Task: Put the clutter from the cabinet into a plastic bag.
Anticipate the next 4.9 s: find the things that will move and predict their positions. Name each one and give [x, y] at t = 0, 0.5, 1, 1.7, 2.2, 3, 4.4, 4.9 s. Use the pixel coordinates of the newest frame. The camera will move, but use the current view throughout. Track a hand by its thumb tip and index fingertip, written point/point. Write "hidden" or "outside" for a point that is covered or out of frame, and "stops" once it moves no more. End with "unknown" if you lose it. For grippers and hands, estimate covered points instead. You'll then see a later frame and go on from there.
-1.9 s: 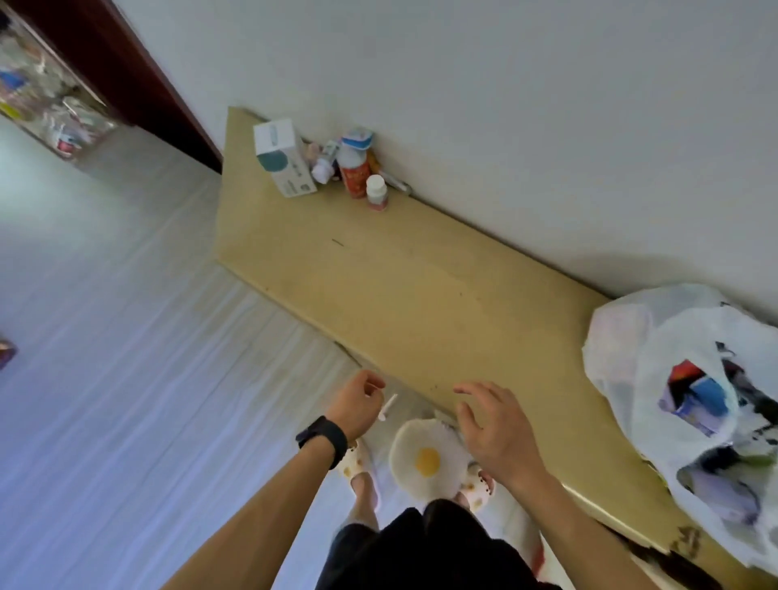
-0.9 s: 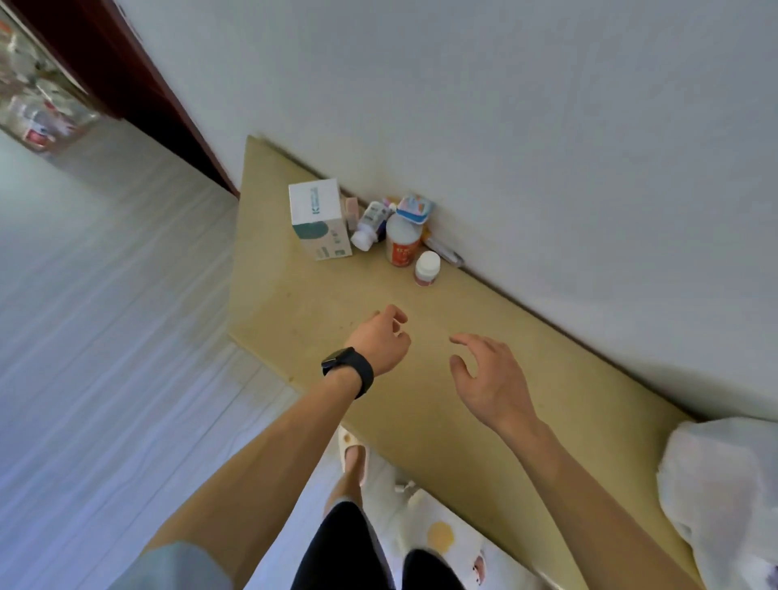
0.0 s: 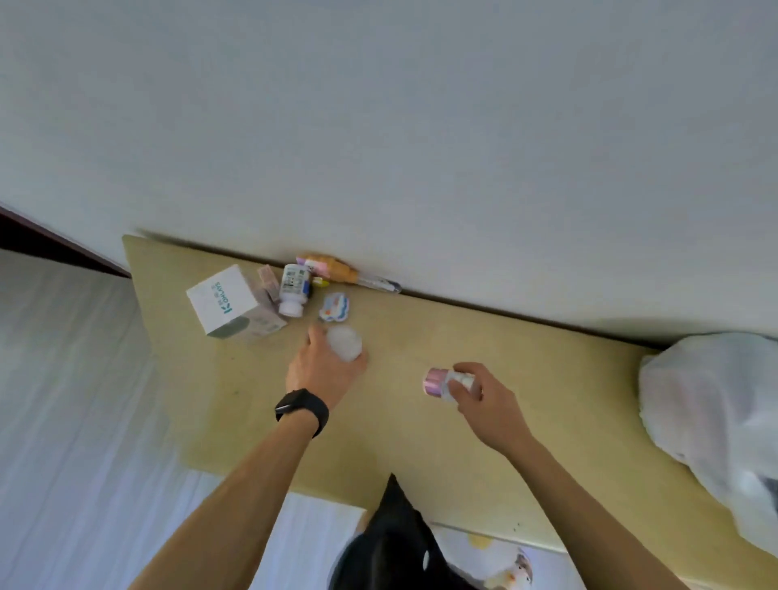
white plastic shopping bag: [717, 420] [717, 420] [717, 420] [641, 396] [680, 373] stops
white and teal box: [233, 304] [233, 304] [233, 304] [233, 304] [233, 304] [233, 304] [335, 446] [589, 496]
red-orange canister with white lid: [344, 344] [683, 496] outside outside outside stops
small white bottle with pink label: [447, 384] outside outside outside stops
small blue and white tub: [334, 307] [334, 307] [334, 307] [334, 307] [334, 307] [334, 307] [452, 455] outside
left hand: [368, 351]/[330, 336] [763, 536]/[683, 491] outside outside [727, 547]/[715, 517] [274, 406]/[242, 377] [350, 460]/[287, 422] [635, 529]/[527, 470]
right hand: [453, 379]/[453, 367] outside outside outside outside [361, 404]/[351, 375] [451, 436]/[458, 426] outside

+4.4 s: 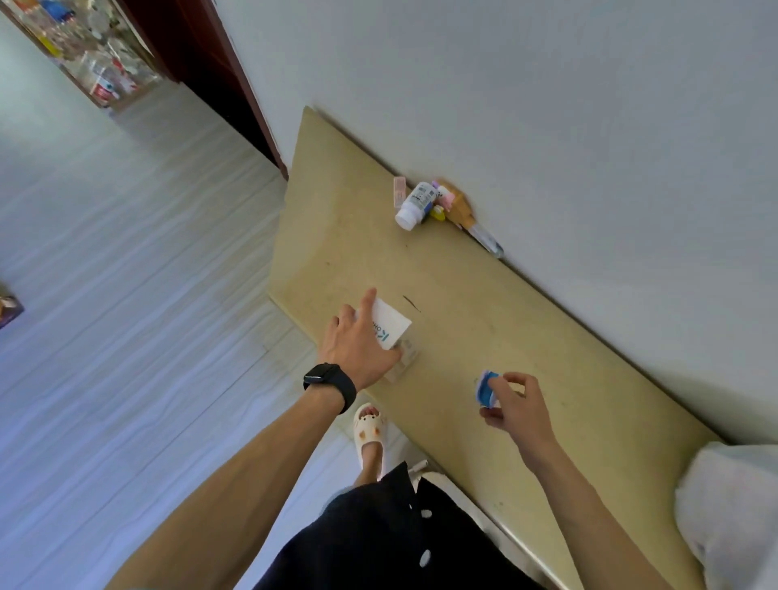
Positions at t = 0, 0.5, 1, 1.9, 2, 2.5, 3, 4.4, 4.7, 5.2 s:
white plastic shopping bag: [732, 517] [732, 517] [732, 517] [732, 517] [732, 517] [732, 517] [693, 524] outside stops
white and teal box: [389, 335] [586, 474] outside outside outside outside outside outside stops
small blue and white tub: [489, 389] outside outside outside outside outside outside hidden hidden hidden
left hand: [402, 343]/[369, 286] [643, 521]/[559, 426] outside outside outside outside outside outside outside/[388, 551] [343, 528]/[346, 510]
right hand: [491, 380]/[500, 380] outside outside outside outside outside outside outside outside [397, 542]/[396, 526]

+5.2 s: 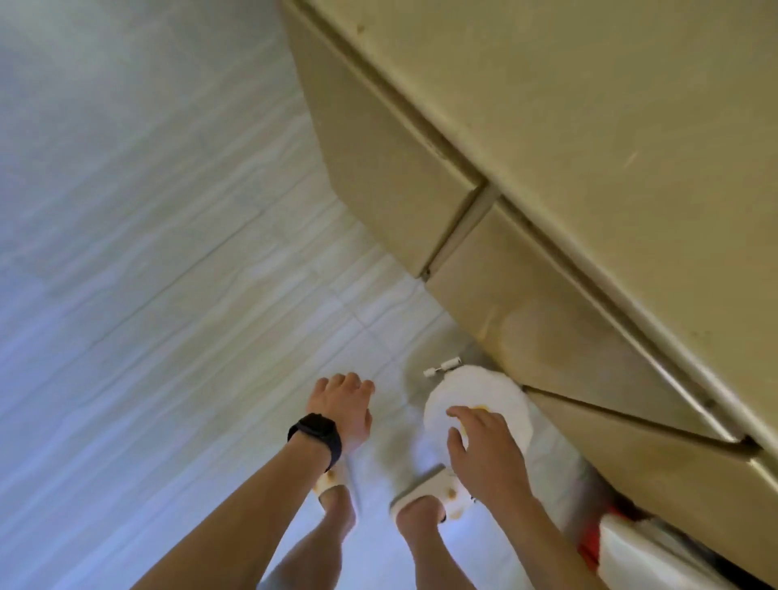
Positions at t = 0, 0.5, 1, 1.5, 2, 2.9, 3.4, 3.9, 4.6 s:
slim white tube: [442, 366] [434, 369] [427, 371] [446, 461] hidden outside stops
left hand: [368, 407]/[371, 387] [388, 390]/[389, 360] [379, 398]/[384, 362] [391, 421]/[399, 379] unknown
right hand: [452, 431]/[447, 410] [439, 371]/[439, 354] [418, 373]/[436, 348] [429, 431]/[435, 442] unknown

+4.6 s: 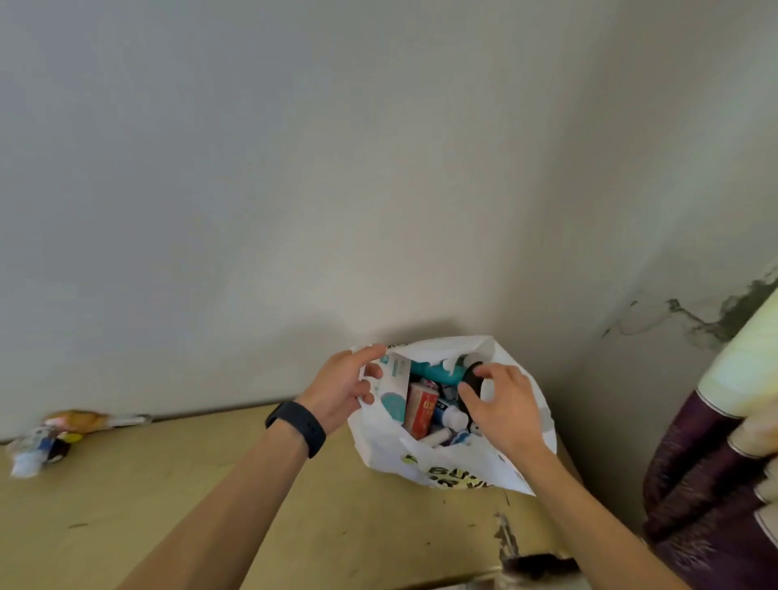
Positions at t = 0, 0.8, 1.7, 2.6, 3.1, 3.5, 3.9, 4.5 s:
white plastic shopping bag: [452, 414] [447, 424] [407, 412] [386, 440] [401, 437] [401, 437] [418, 416] [420, 430]
left hand: [384, 347]/[389, 352] [390, 403]/[395, 385] [330, 340]/[329, 328] [332, 467]/[340, 410] [305, 448]/[321, 409] [379, 436]/[379, 393] [323, 390]/[344, 359] [352, 472]/[363, 422]
right hand: [463, 382]/[476, 368] [489, 436]/[497, 464] [470, 292]/[480, 308] [410, 395]/[408, 367] [493, 411]/[515, 377] [410, 428]/[402, 414] [502, 384]/[480, 332] [459, 460]/[459, 411]

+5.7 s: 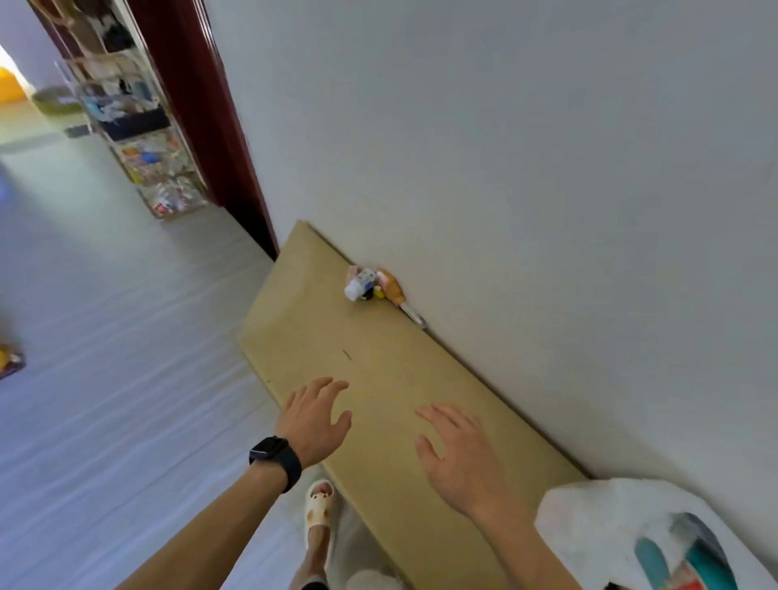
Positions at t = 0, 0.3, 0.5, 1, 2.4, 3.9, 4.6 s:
white plastic shopping bag: [650, 541] [650, 541] [650, 541] [650, 541] [650, 541] outside [650, 586]
white pill bottle with blue label: [360, 283] [360, 283] [360, 283] [361, 284] outside hidden hidden
orange ice-cream-shaped toy with white stick: [393, 290] [393, 290] [393, 290] [380, 288] outside outside hidden
left hand: [350, 408]/[346, 377] [331, 345]/[330, 328] [343, 308]/[339, 287] [356, 293]/[364, 273] outside outside [382, 356]/[386, 348]
right hand: [418, 432]/[416, 406] [374, 367]/[383, 349] [382, 326]/[404, 310] [379, 301]/[387, 292] outside outside [429, 389]/[426, 374]

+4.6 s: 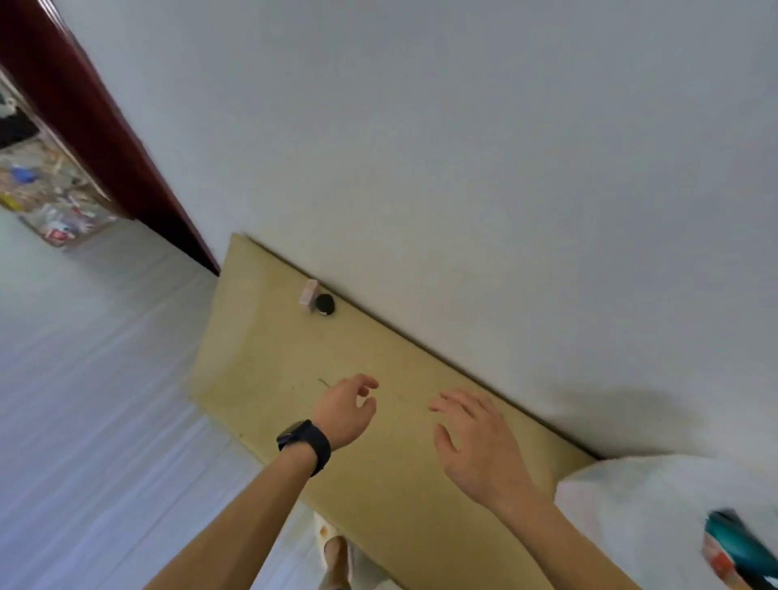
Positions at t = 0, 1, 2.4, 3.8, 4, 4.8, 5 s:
white plastic shopping bag: [669, 523] [669, 523] [669, 523] [667, 584] [671, 589] [635, 575] [655, 566]
small pink rectangular box: [309, 293] [308, 308] outside outside outside hidden hidden
small dark round jar: [325, 304] [353, 322] outside outside outside hidden hidden
left hand: [374, 395]/[376, 382] [307, 320]/[318, 311] outside outside/[745, 558] outside [746, 586]/outside outside
right hand: [439, 431]/[431, 412] [348, 333]/[344, 326] outside outside outside outside outside

